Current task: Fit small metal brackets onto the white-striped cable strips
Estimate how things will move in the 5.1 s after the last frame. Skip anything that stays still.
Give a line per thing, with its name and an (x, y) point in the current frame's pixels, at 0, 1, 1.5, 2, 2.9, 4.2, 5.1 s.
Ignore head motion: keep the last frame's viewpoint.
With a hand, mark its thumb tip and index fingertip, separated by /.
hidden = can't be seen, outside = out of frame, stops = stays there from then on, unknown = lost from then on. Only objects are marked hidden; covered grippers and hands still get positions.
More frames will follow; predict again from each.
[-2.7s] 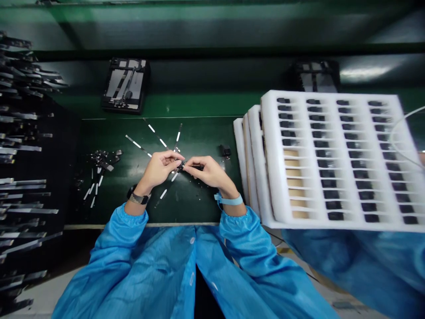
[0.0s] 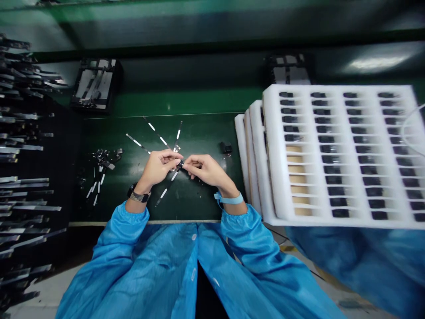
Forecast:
white-striped cable strip: (170, 183) (166, 157) (166, 132) (177, 135) (188, 141) (185, 137) (192, 142)
left hand: (182, 162)/(183, 159) (150, 141)/(147, 139) (151, 142)/(147, 135) (165, 148)/(161, 142) (180, 155)/(173, 150) (184, 157)/(179, 152) (184, 156)/(179, 151)
right hand: (181, 167)/(185, 171) (195, 173)/(195, 172) (187, 164)/(188, 167) (186, 163)/(187, 164) (186, 162)/(184, 162) stops

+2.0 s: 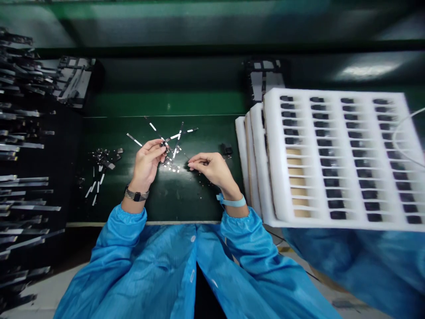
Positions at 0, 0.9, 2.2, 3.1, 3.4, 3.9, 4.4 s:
white-striped cable strip: (178, 136) (190, 142) (187, 138) (193, 142) (188, 100) (225, 74) (217, 81)
left hand: (166, 148)/(162, 142) (181, 156)/(174, 151) (185, 157)/(180, 152) (185, 157)/(180, 152) (191, 102)/(195, 94) (227, 101)/(230, 103) (160, 153)/(162, 149)
right hand: (187, 164)/(188, 165) (187, 163)/(184, 163) (183, 161)/(186, 164) (185, 162)/(184, 164) (222, 141)/(217, 139) (222, 144)/(222, 138) (218, 142)/(217, 142)

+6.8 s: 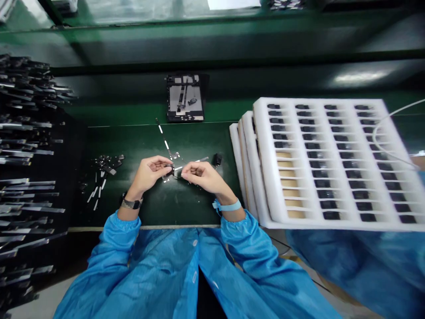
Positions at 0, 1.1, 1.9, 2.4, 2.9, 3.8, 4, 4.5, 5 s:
white-striped cable strip: (177, 173) (179, 177) (185, 179) (142, 131) (155, 142) (174, 145) (181, 151) (180, 154) (181, 154)
small metal bracket: hidden hidden hidden hidden (187, 179) (184, 170) (181, 171) stops
left hand: (173, 170)/(172, 164) (179, 177)/(180, 173) (177, 175)/(172, 170) (138, 149)/(132, 143) (146, 152)/(141, 145) (174, 164)/(170, 160) (180, 168)/(176, 164) (182, 171)/(176, 167) (182, 173)/(177, 169)
right hand: (180, 176)/(183, 178) (178, 181)/(182, 181) (190, 165)/(189, 163) (191, 175)/(190, 175) (187, 177)/(189, 181) (187, 170)/(184, 171) (181, 173)/(181, 176) (182, 174)/(182, 177) (181, 177)/(183, 179)

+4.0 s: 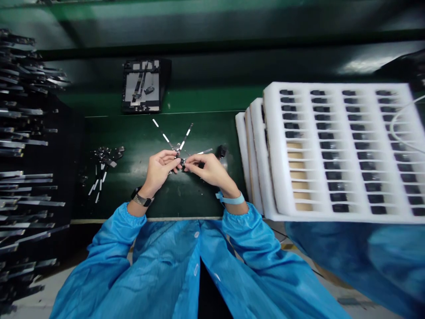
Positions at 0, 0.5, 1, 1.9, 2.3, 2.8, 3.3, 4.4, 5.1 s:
white-striped cable strip: (184, 142) (183, 145) (184, 145) (183, 147) (185, 147) (143, 128) (140, 134) stops
white-striped cable strip: (196, 155) (196, 155) (196, 155) (196, 155) (196, 155) (196, 155) (196, 155) (171, 179) (187, 187)
left hand: (183, 160)/(178, 156) (185, 163)/(178, 158) (185, 165)/(179, 161) (185, 166)/(179, 163) (187, 167)/(179, 163) (155, 146)/(151, 146) (156, 157)/(153, 153) (148, 158)/(149, 162) (182, 167)/(181, 163)
right hand: (184, 165)/(184, 168) (185, 167)/(185, 169) (183, 169)/(186, 171) (184, 169)/(185, 171) (184, 170)/(187, 171) (225, 139)/(225, 139) (221, 147)/(221, 146) (218, 136)/(214, 143) (193, 158)/(193, 155)

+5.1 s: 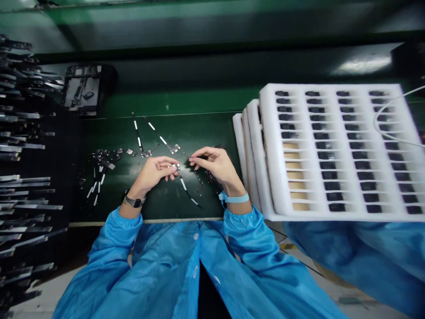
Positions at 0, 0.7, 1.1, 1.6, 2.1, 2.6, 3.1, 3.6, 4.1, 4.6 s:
white-striped cable strip: (185, 189) (184, 187) (183, 187) (183, 189) (184, 189) (180, 192) (177, 192) stops
right hand: (191, 160)/(192, 156) (185, 164)/(188, 164) (184, 168)/(186, 168) (183, 167)/(182, 171) (181, 166)/(186, 171) (182, 169)/(183, 174) (183, 173)/(185, 175) (180, 175)/(184, 177) stops

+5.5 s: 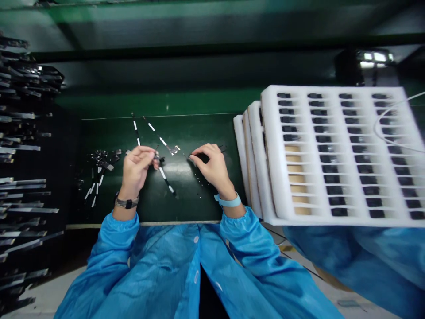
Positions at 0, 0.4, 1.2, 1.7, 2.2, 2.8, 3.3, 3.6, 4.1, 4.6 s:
white-striped cable strip: (165, 177) (165, 148) (162, 139) (170, 139) (182, 146) (178, 143) (181, 145) (182, 147) (138, 144) (138, 139)
small metal bracket: hidden (181, 159) (178, 164) (179, 165) (177, 166) (176, 165) (177, 167) (177, 167) hidden hidden
left hand: (156, 154)/(155, 153) (143, 148)/(140, 146) (152, 153)/(145, 147) (167, 158)/(159, 157) (172, 160)/(167, 157) (175, 162)/(167, 163) (177, 165)/(169, 164) (178, 166)/(169, 166) (144, 151)/(133, 146) (155, 160)/(155, 158)
right hand: (189, 157)/(190, 159) (183, 157)/(183, 161) (183, 162)/(178, 164) (180, 161)/(183, 163) (176, 164)/(177, 166) (175, 166)/(178, 168) (176, 168)/(179, 168) (177, 170)/(180, 169) (214, 148)/(213, 143) (212, 151)/(217, 151)

